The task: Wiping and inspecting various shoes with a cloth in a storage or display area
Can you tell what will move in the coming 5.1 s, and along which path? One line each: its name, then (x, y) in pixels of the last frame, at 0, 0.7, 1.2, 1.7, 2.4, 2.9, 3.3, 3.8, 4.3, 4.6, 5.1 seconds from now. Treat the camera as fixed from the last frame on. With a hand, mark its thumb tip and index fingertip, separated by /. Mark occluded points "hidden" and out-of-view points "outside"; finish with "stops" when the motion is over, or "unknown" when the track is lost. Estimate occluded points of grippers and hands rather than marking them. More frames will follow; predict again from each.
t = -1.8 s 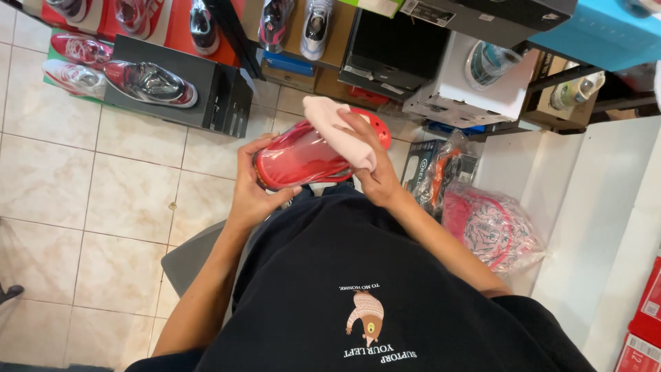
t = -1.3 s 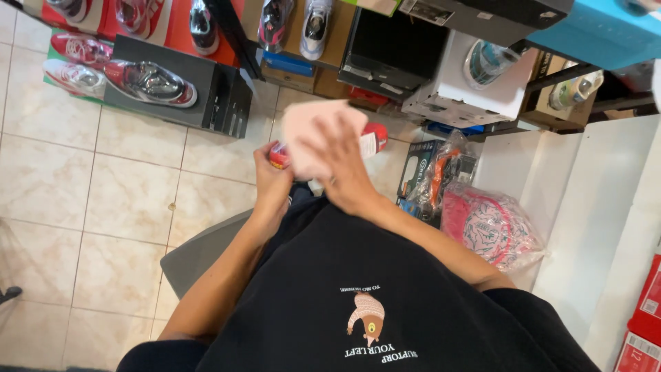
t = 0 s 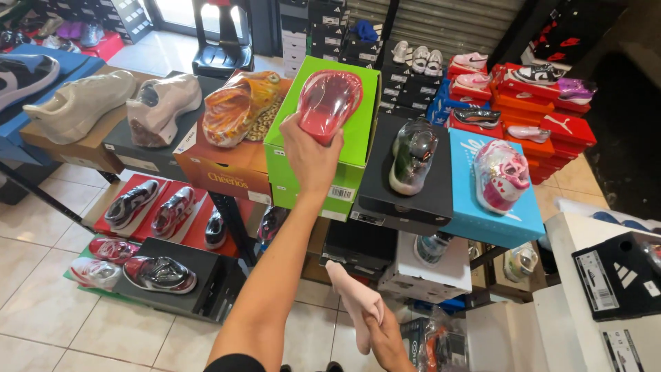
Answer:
pink cloth: (356, 300) (351, 297) (320, 327) (229, 266) (327, 331) (337, 364) (293, 364) outside outside outside outside
orange patterned Crocs clog: (240, 107) (249, 104) (245, 115) (231, 226) (256, 285) (263, 290) (265, 289) (282, 305) (286, 311) (265, 331) outside
left hand: (340, 134)/(302, 115) (263, 139)/(212, 125) (246, 146)/(215, 124) (205, 284)/(175, 246) (239, 330)/(232, 288) (252, 328)/(255, 295) (249, 334)/(243, 287) (260, 360)/(246, 290) (259, 363)/(250, 293) outside/(255, 302) outside/(259, 329)
right hand: (366, 316)/(359, 302) (359, 305)/(356, 297) (349, 327)/(333, 330) (248, 305)/(241, 273) (334, 326)/(332, 301) (275, 328)/(289, 315) (281, 335)/(290, 311) (293, 339)/(294, 316) (296, 344)/(296, 326) (303, 356)/(301, 334) outside/(306, 366)

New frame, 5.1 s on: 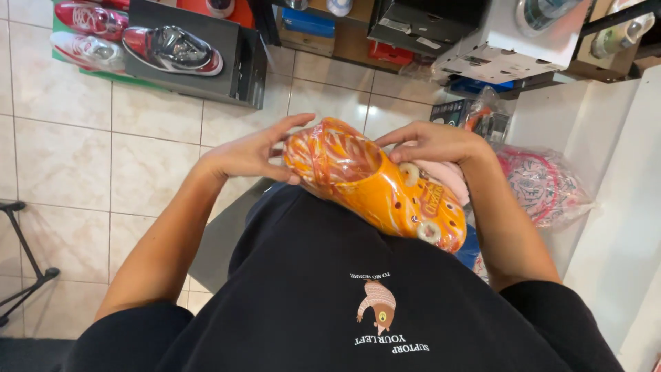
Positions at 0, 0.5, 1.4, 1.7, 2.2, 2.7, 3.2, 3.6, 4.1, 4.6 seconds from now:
pink cloth: (442, 176) (434, 156) (423, 166) (424, 166) (425, 168) (414, 161) (451, 75) (356, 101) (390, 54) (376, 24)
orange patterned Crocs clog: (372, 184) (364, 170) (348, 155) (350, 154) (347, 162) (343, 161) (334, 126) (315, 104) (309, 75) (300, 71)
left hand: (296, 183)/(315, 117) (324, 158)/(305, 111) (320, 168)/(277, 93) (324, 171)/(280, 91) (293, 176)/(283, 86) (306, 190)/(295, 113) (304, 164)/(267, 112) (307, 157)/(244, 104) (289, 127)/(263, 114) (261, 127)/(305, 129)
right hand: (390, 160)/(371, 149) (385, 148)/(367, 135) (379, 153)/(373, 135) (382, 156)/(376, 135) (386, 165)/(371, 136) (366, 153)/(355, 127) (477, 55)/(473, 36) (363, 136)/(347, 114) (366, 118)/(394, 66) (378, 64)/(369, 44)

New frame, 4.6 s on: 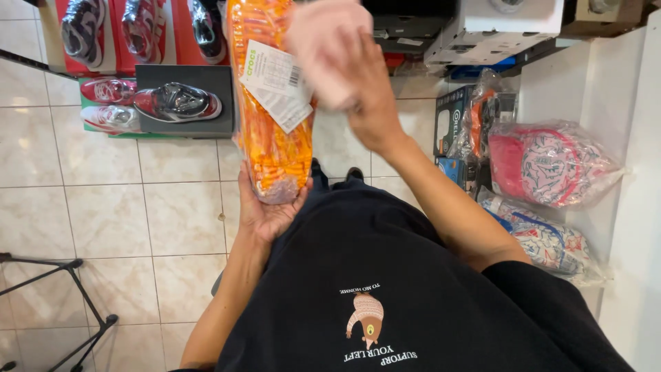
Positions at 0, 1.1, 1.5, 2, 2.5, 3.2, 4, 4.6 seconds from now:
pink cloth: (328, 50) (352, 116) (391, 48) (425, 35) (423, 53) (369, 142) (334, 108) (481, 94)
orange patterned Crocs clog: (271, 103) (292, 97) (308, 109) (318, 106) (322, 105) (288, 151) (328, 169) (329, 136)
left hand: (242, 163)/(287, 156) (250, 153)/(301, 165) (250, 172)/(303, 173) (212, 168)/(261, 156) (228, 154)/(237, 149) (160, 127)/(190, 90) (265, 133)/(269, 128) (237, 159)/(258, 152)
right hand: (339, 85)/(325, 69) (369, 143)/(361, 126) (424, 43)/(393, 28) (397, 53)/(394, 32) (407, 76)/(404, 63) (363, 169)/(347, 159) (342, 123)/(341, 128) (507, 106)/(502, 91)

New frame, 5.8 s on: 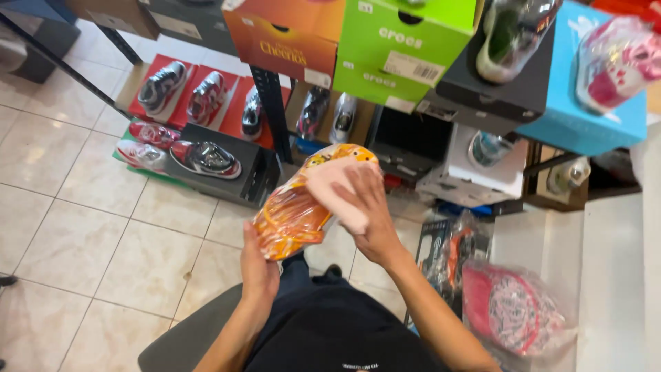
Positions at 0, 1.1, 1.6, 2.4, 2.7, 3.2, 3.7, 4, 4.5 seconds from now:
pink cloth: (336, 191) (322, 207) (305, 196) (238, 185) (311, 202) (348, 186) (366, 169) (307, 201) (289, 191)
orange patterned Crocs clog: (308, 202) outside outside stops
white sneaker with brown sole: hidden outside outside (251, 229) (273, 226) (292, 206) (312, 203) (318, 199) (288, 215)
left hand: (245, 220)/(262, 213) outside outside (230, 235)/(226, 192) (242, 241)/(236, 196) (262, 206)/(262, 207) (267, 194)/(284, 209) (267, 199)/(283, 211) (269, 247)/(275, 202)
right hand: (341, 222)/(341, 181) (336, 201)/(331, 209) (313, 190)/(312, 197) (232, 197)/(235, 183) (302, 210)/(319, 208) (334, 204)/(344, 177) (351, 193)/(365, 166) (310, 237)/(299, 198) (285, 205)/(291, 184)

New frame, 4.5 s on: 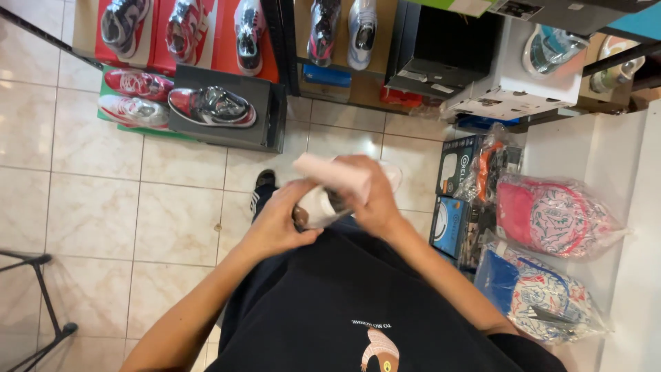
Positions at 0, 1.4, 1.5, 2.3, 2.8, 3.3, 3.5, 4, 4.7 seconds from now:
pink cloth: (335, 176) (119, 142) (154, 116) (281, 134) (299, 132) (300, 98) (250, 54) (229, 69) (184, 93)
white sneaker with brown sole: (336, 200) (150, 115) (143, 127) outside outside outside outside hidden hidden
beige Veja sneaker: outside outside outside outside outside outside (115, 51) (175, 115) (242, 93)
left hand: (321, 237)/(318, 188) (145, 187)/(108, 142) (143, 188)/(103, 139) outside outside (40, 25)/outside (119, 107)/(58, 65) (175, 157)/(150, 115) (184, 113)/(216, 133)
right hand: (337, 194)/(333, 165) (128, 189)/(114, 144) (151, 153)/(146, 115) (291, 132)/(293, 134) (305, 125)/(304, 135) (320, 102)/(312, 94) (242, 106)/(257, 73) (224, 97)/(229, 64) (196, 120)/(198, 87)

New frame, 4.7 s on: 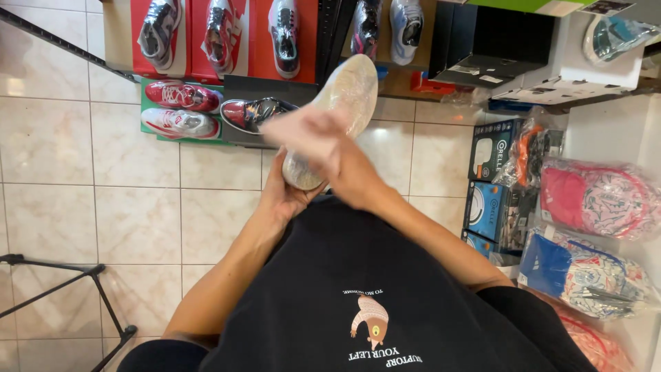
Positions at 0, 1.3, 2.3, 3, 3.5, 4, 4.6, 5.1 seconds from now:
pink cloth: (305, 136) (328, 144) (321, 128) (283, 125) (298, 181) (346, 193) (304, 118) (247, 129)
beige Veja sneaker: (333, 119) (325, 178) (278, 114) (296, 141) (275, 125) (280, 154) (270, 192) outside
left hand: (281, 145)/(302, 158) (295, 179)/(281, 137) (272, 138)/(247, 78) (230, 76)/(281, 59) (218, 92)/(264, 69) (190, 147)/(213, 124) (256, 265)/(208, 228) outside
right hand: (320, 164)/(314, 127) (332, 172)/(322, 145) (296, 148)/(293, 137) (270, 162)/(253, 128) (290, 198)/(275, 186) (330, 169)/(326, 168) (300, 116)/(296, 118) (253, 105)/(236, 102)

